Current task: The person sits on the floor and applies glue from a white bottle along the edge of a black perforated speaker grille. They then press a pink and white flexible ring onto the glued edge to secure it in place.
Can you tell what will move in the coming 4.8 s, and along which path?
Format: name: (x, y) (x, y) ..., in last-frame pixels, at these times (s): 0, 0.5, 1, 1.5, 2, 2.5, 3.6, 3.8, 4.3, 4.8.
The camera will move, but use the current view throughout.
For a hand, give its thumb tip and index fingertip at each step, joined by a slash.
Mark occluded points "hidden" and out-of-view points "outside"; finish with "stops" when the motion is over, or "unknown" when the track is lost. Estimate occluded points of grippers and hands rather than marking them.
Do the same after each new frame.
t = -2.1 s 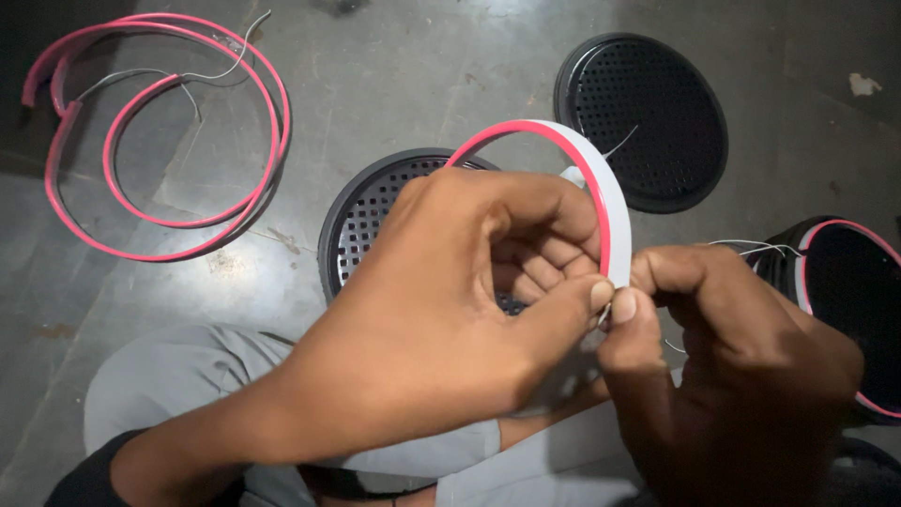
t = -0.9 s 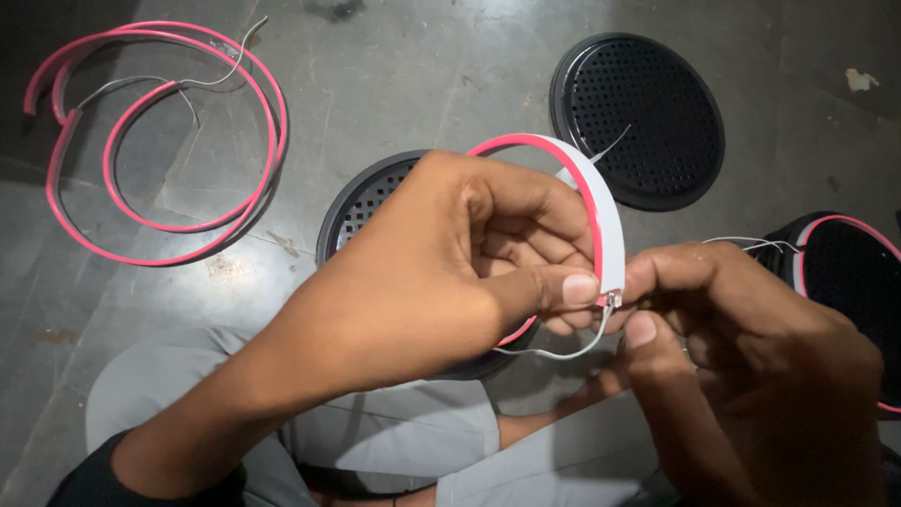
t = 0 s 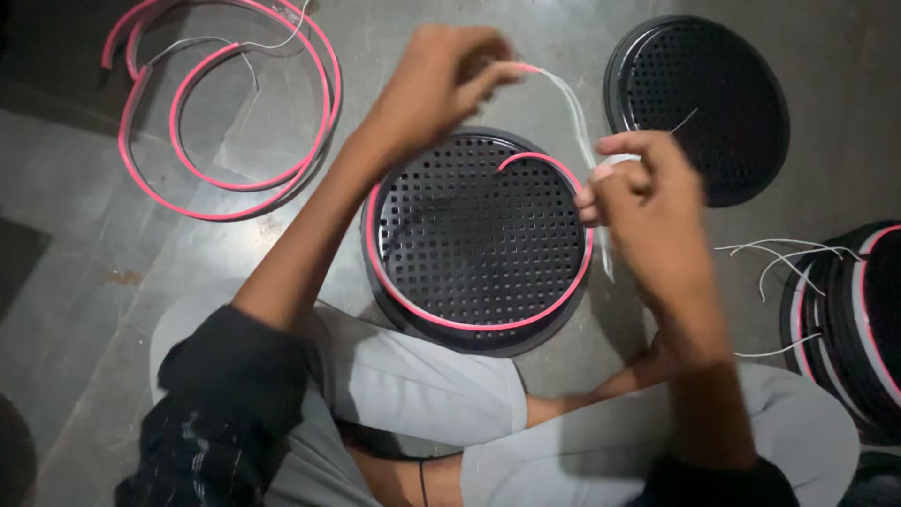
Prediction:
pink and white flexible ring with wire: (476, 327) (471, 327) (480, 348) (479, 347) (472, 344) (469, 349) (482, 353) stops
white glue bottle with long nozzle: (619, 166) (619, 166) (619, 166) (619, 166) (619, 166) (618, 166) (571, 156) (551, 158) (527, 148) (526, 144)
left hand: (517, 73)/(501, 73) (460, 127)/(437, 122) (446, 125)/(450, 118) (448, 129)/(452, 120) (455, 125)/(453, 114) (451, 130)/(450, 124) (445, 131)/(454, 121) (445, 128)/(452, 119) (448, 125)/(453, 118) (443, 124)/(462, 113)
right hand: (600, 174)/(601, 151) (497, 261)/(515, 240) (536, 195)/(547, 182) (520, 134)/(529, 133) (545, 168)/(550, 168) (608, 197)/(649, 146) (579, 170)/(582, 143) (568, 172)/(564, 148) (557, 172)/(543, 141) (556, 168)/(543, 137)

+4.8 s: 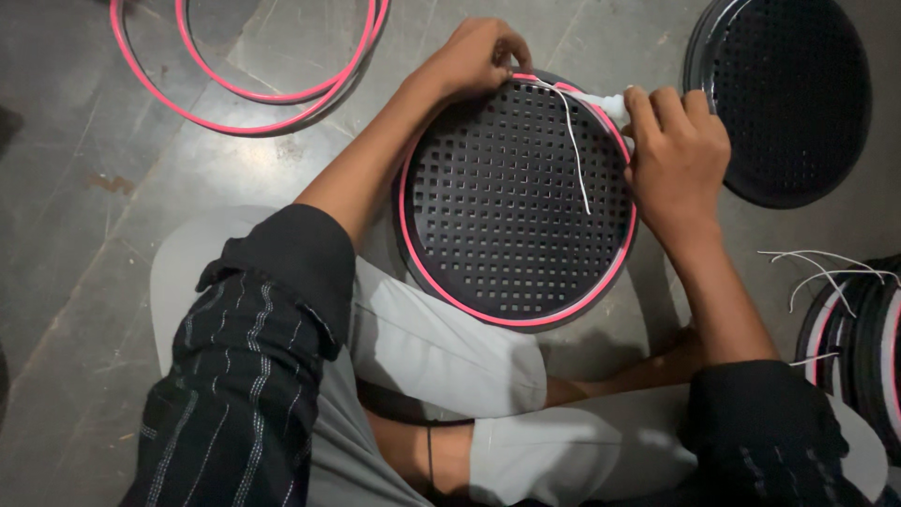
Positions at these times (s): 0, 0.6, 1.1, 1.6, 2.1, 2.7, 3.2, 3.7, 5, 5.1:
white glue bottle with long nozzle: (615, 107) (623, 108) (621, 105) (601, 105) (577, 101) (570, 94) (590, 98) (603, 97) (673, 153) (675, 145)
left hand: (502, 71)/(525, 62) (498, 69)/(518, 64) (507, 74)/(521, 64) (490, 75)/(522, 67) (499, 76)/(525, 65) (497, 77)/(528, 64) (496, 76)/(528, 62) (491, 78)/(527, 65) (486, 92)/(515, 85) (485, 90)/(517, 81)
right hand: (635, 140)/(632, 103) (639, 138)/(639, 112) (639, 138)/(636, 106) (616, 138)/(613, 103) (594, 142)/(590, 94) (593, 128)/(584, 89) (612, 140)/(606, 97) (625, 133)/(619, 98) (655, 184)/(697, 157) (658, 206)/(688, 192)

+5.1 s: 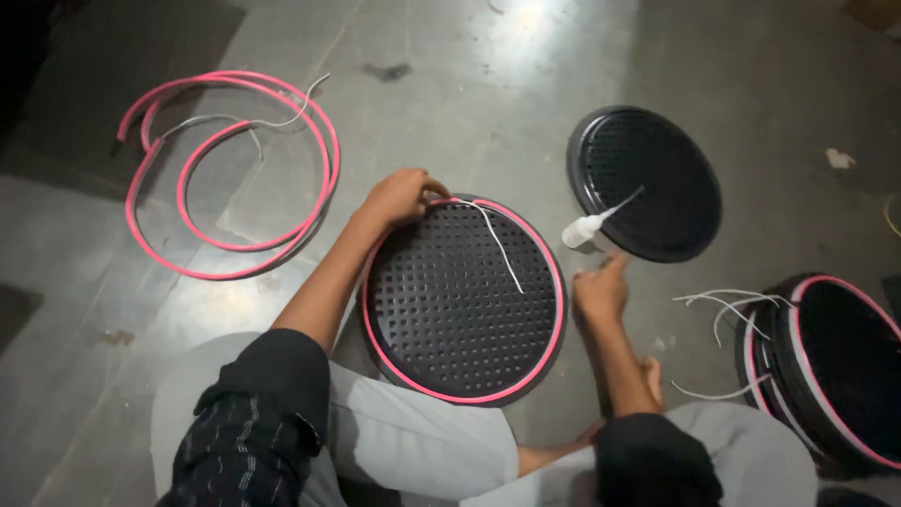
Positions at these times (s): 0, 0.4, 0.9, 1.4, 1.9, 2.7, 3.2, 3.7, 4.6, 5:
pink and white flexible ring with wire: (462, 400) (447, 385) (436, 388) (415, 374) (399, 385) (411, 388) stops
white glue bottle with long nozzle: (583, 230) (583, 230) (583, 230) (583, 230) (570, 230) (512, 226) (475, 226) (472, 210) (511, 210) (563, 219)
left hand: (420, 207)/(444, 196) (427, 200)/(444, 191) (427, 197)/(444, 178) (410, 175)/(408, 169) (385, 220)/(386, 214) (395, 222)/(389, 215) (397, 221)/(389, 213) (395, 218)/(389, 212) stops
right hand: (586, 276)/(606, 261) (540, 294)/(588, 285) (536, 309)/(578, 322) (539, 311)/(575, 317) (545, 253)/(587, 221) (514, 238)/(520, 214) (491, 234)/(487, 219) (496, 217)/(494, 210) (529, 222)/(528, 211) (564, 235)/(572, 222)

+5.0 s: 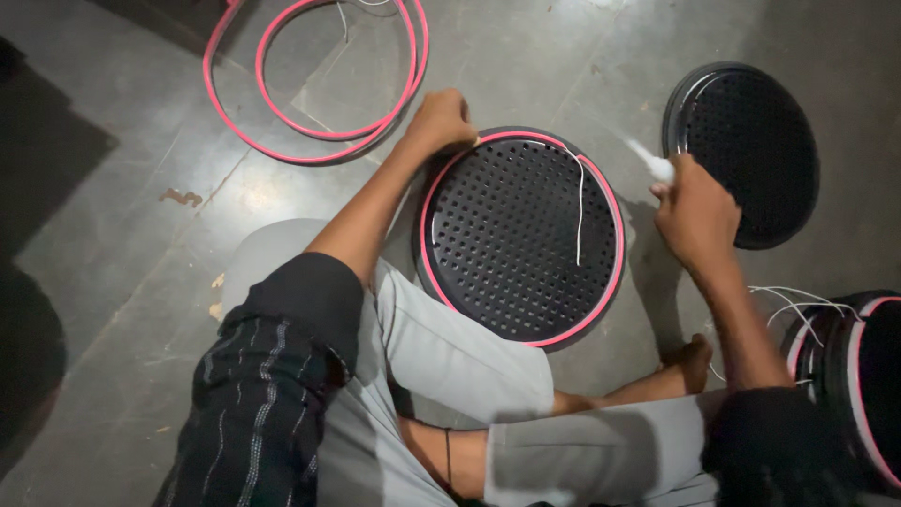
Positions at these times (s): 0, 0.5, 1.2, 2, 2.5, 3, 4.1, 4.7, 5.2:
pink and white flexible ring with wire: (453, 307) (445, 296) (440, 290) (435, 270) (439, 266) (443, 267) (440, 266) (435, 265) (435, 259)
white glue bottle with long nozzle: (662, 170) (664, 197) (654, 202) (670, 202) (592, 169) (546, 139) (568, 117) (615, 130) (680, 202)
left hand: (469, 134)/(461, 124) (476, 140)/(446, 123) (481, 131)/(446, 124) (447, 137)/(447, 122) (445, 133)/(442, 120) (448, 136)/(447, 112) (451, 138)/(447, 113) (448, 139)/(445, 114) (445, 148)/(437, 130)
right hand: (658, 187)/(672, 175) (654, 196)/(681, 183) (585, 257)/(627, 266) (649, 215)/(675, 186) (598, 187)/(598, 161) (570, 175)/(549, 127) (593, 122)/(587, 111) (634, 148)/(626, 129) (665, 202)/(697, 189)

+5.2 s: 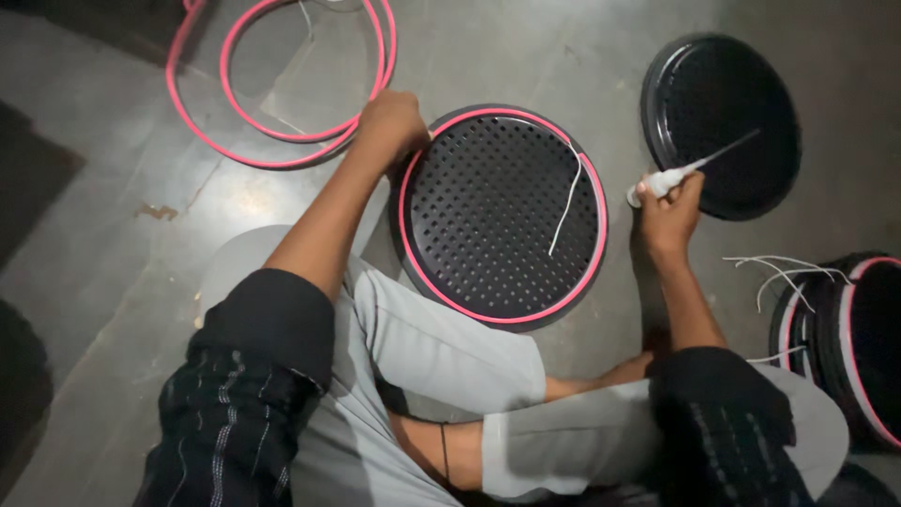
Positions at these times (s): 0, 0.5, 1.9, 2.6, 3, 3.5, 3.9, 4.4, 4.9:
pink and white flexible ring with wire: (414, 259) (425, 263) (422, 239) (426, 238) (428, 235) (428, 238) (426, 237) (425, 236) (415, 224)
white glue bottle with long nozzle: (656, 184) (651, 182) (659, 190) (516, 139) (509, 123) (536, 103) (562, 107) (650, 135) (679, 183)
left hand: (415, 145)/(406, 127) (424, 133)/(406, 131) (434, 147)/(421, 137) (432, 145)/(418, 121) (434, 141)/(420, 124) (435, 144)/(420, 125) (435, 146)/(418, 120) (434, 144)/(417, 117) (428, 143)/(415, 135)
right hand: (641, 186)/(672, 170) (636, 200)/(679, 174) (637, 195)/(654, 173) (550, 142)/(523, 118) (544, 121)/(527, 106) (567, 107)/(560, 90) (586, 119)/(589, 105) (647, 152)/(660, 134) (661, 186)/(689, 173)

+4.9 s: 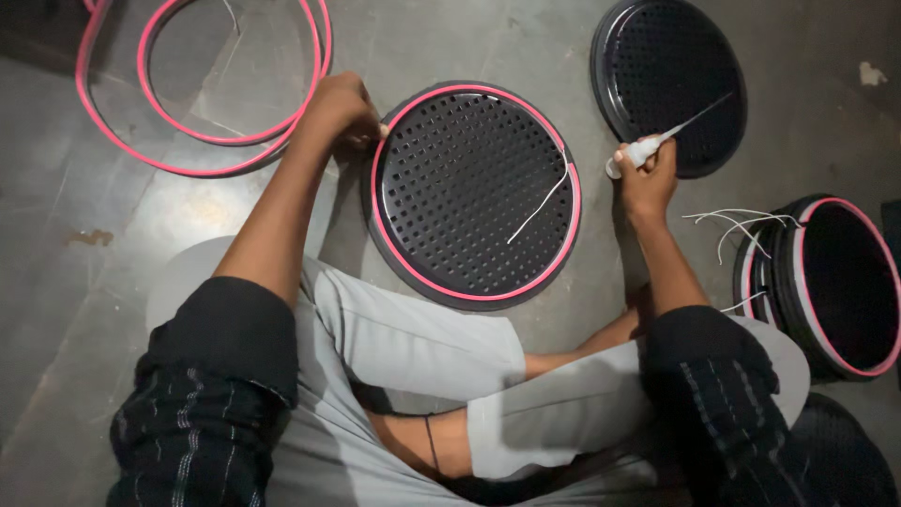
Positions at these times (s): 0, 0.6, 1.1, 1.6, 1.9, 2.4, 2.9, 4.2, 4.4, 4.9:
pink and white flexible ring with wire: (377, 220) (378, 222) (387, 218) (377, 159) (369, 162) (375, 161) stops
white glue bottle with long nozzle: (635, 154) (625, 158) (625, 164) (625, 164) (625, 164) (583, 122) (453, 125) (489, 82) (461, 122) (420, 123)
left hand: (381, 134)/(367, 127) (380, 135)/(361, 134) (393, 130)/(370, 138) (398, 108)/(393, 94) (370, 123)/(365, 106) (369, 138)/(362, 132) stops
right hand: (619, 159)/(645, 143) (605, 171)/(636, 149) (559, 210)/(582, 228) (546, 235)/(586, 246) (611, 184)/(644, 166) (581, 137)/(586, 116) (484, 123)/(453, 104) (522, 86)/(512, 78) (494, 122)/(475, 106) (449, 114)/(435, 103)

